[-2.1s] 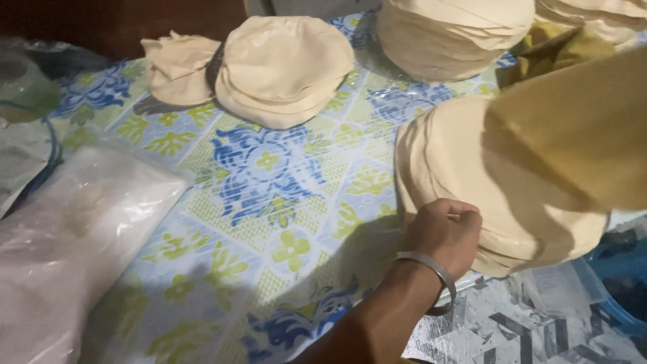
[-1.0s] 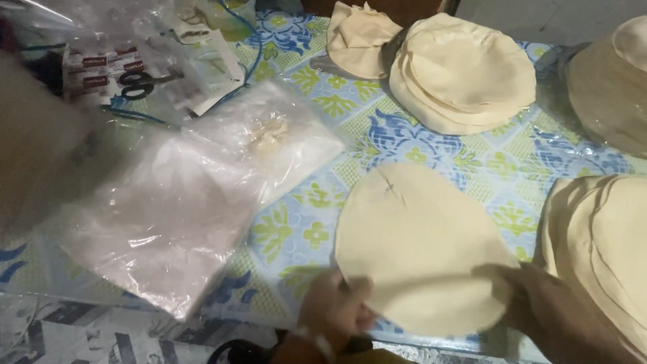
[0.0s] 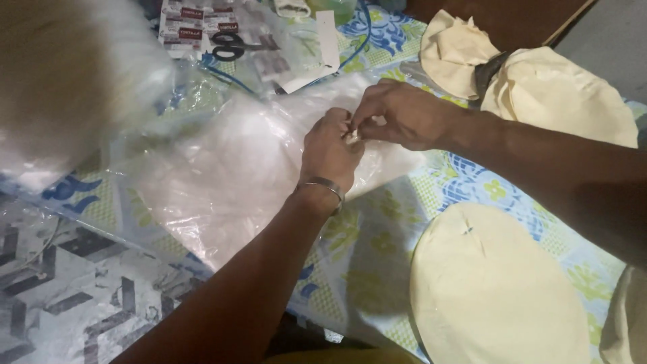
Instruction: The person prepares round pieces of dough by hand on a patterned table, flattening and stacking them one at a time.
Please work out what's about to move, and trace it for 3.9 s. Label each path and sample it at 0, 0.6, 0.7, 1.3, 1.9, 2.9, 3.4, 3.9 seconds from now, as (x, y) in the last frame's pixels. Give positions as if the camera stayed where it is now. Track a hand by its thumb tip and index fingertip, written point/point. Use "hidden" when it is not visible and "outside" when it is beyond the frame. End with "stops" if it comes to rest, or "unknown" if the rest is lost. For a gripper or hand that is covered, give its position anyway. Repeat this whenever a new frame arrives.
round dough sheet: (497, 293) (497, 293) (497, 293) (497, 293) (497, 293) (538, 327) outside outside
left hand: (359, 143)/(347, 116) (471, 244)/(475, 210) (468, 262)/(469, 220) (473, 284)/(464, 229) (469, 282)/(461, 235) (456, 288)/(442, 278) (562, 110)/(555, 110) (590, 278)/(571, 274)
right hand: (362, 136)/(354, 128) (497, 240)/(482, 220) (502, 253)/(481, 223) (487, 282)/(471, 246) (479, 225)/(503, 192) (579, 355)/(579, 354) unknown

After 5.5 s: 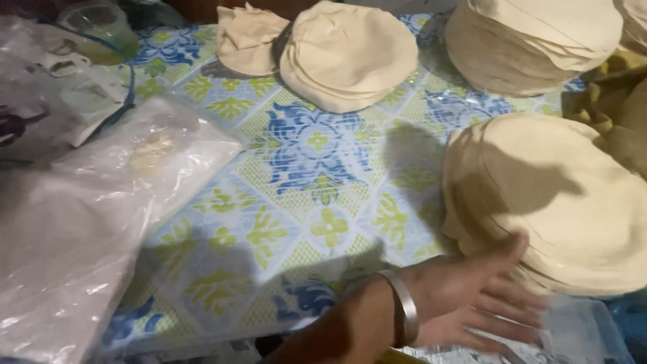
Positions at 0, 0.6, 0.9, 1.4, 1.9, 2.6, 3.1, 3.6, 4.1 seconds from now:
round dough sheet: hidden (347, 202) (339, 253) stops
left hand: (502, 233)/(521, 295) (294, 225)/(296, 229) (254, 268)/(253, 271) (132, 167)/(101, 150) (147, 167)/(134, 159) (283, 234)/(273, 198) (285, 238)/(274, 201) (279, 250)/(278, 224) (156, 173)/(137, 145)

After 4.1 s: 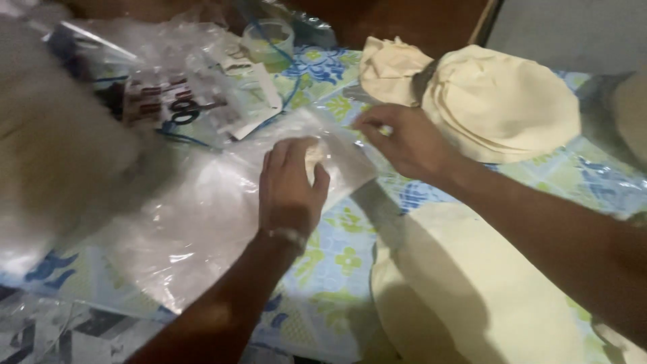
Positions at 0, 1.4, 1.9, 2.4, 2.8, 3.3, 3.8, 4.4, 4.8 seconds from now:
left hand: (322, 172)/(315, 144) (461, 224)/(468, 205) (467, 241)/(471, 205) (437, 230)/(438, 198) (300, 140)/(294, 125) (305, 162)/(286, 133) (304, 160)/(298, 152) (381, 227)/(359, 233) (374, 233)/(361, 209)
right hand: (366, 133)/(361, 129) (489, 244)/(479, 210) (495, 227)/(514, 204) (493, 217)/(523, 198) (399, 117)/(398, 117) (300, 152)/(291, 141) (312, 150)/(312, 148) (474, 169)/(455, 171) (476, 202)/(460, 203)

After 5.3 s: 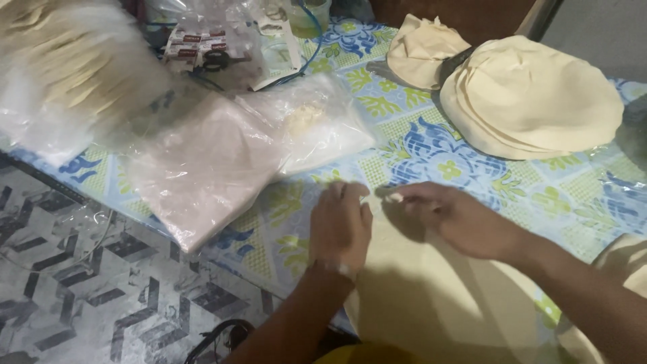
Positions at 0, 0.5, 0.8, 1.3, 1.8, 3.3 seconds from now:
left hand: (366, 212)/(362, 194) (369, 257)/(353, 221) (369, 265)/(351, 227) (369, 262)/(355, 225) (351, 206)/(328, 162) (371, 225)/(373, 192)
right hand: (408, 204)/(395, 195) (390, 266)/(362, 217) (402, 255)/(382, 214) (370, 213)/(396, 174) (384, 125)/(385, 117) (413, 228)/(380, 184)

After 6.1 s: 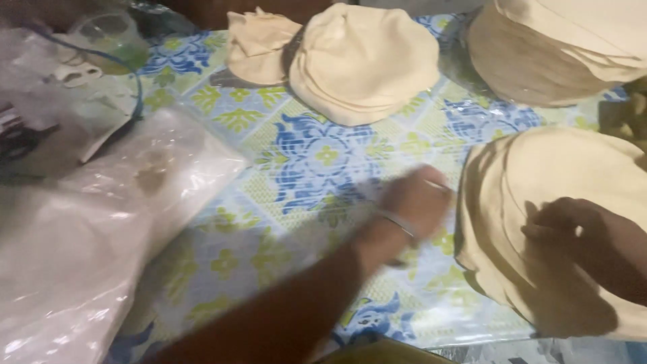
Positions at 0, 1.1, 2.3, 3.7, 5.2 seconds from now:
round dough sheet: (581, 207) (617, 211) (516, 155) (265, 291) (260, 255)
left hand: (439, 185)/(436, 184) (556, 241)/(550, 237) (508, 229)/(486, 233) (200, 280)/(205, 285) (123, 185)/(112, 183)

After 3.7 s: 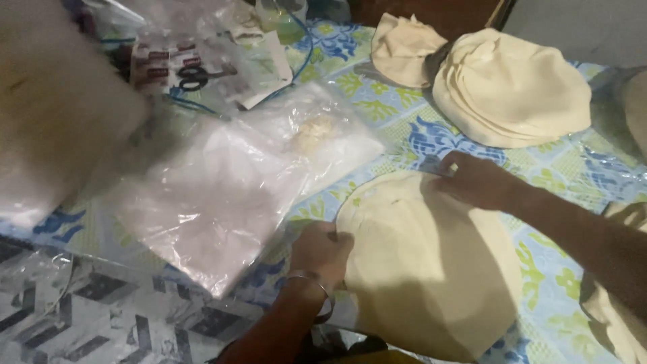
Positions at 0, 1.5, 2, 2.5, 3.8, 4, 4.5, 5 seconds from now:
round dough sheet: (430, 263) (442, 228) stops
left hand: (347, 237)/(341, 244) (310, 137)/(303, 133) (402, 169)/(405, 156) (417, 195)/(417, 176) (397, 195)/(390, 162) (342, 153)/(326, 119) (309, 146)/(301, 142) (390, 190)/(384, 165)
right hand: (437, 181)/(449, 168) (326, 125)/(324, 123) (500, 176)/(477, 170) (450, 209)/(439, 167) (449, 157)/(467, 136) (370, 116)/(363, 109) (319, 138)/(321, 133) (427, 153)/(418, 149)

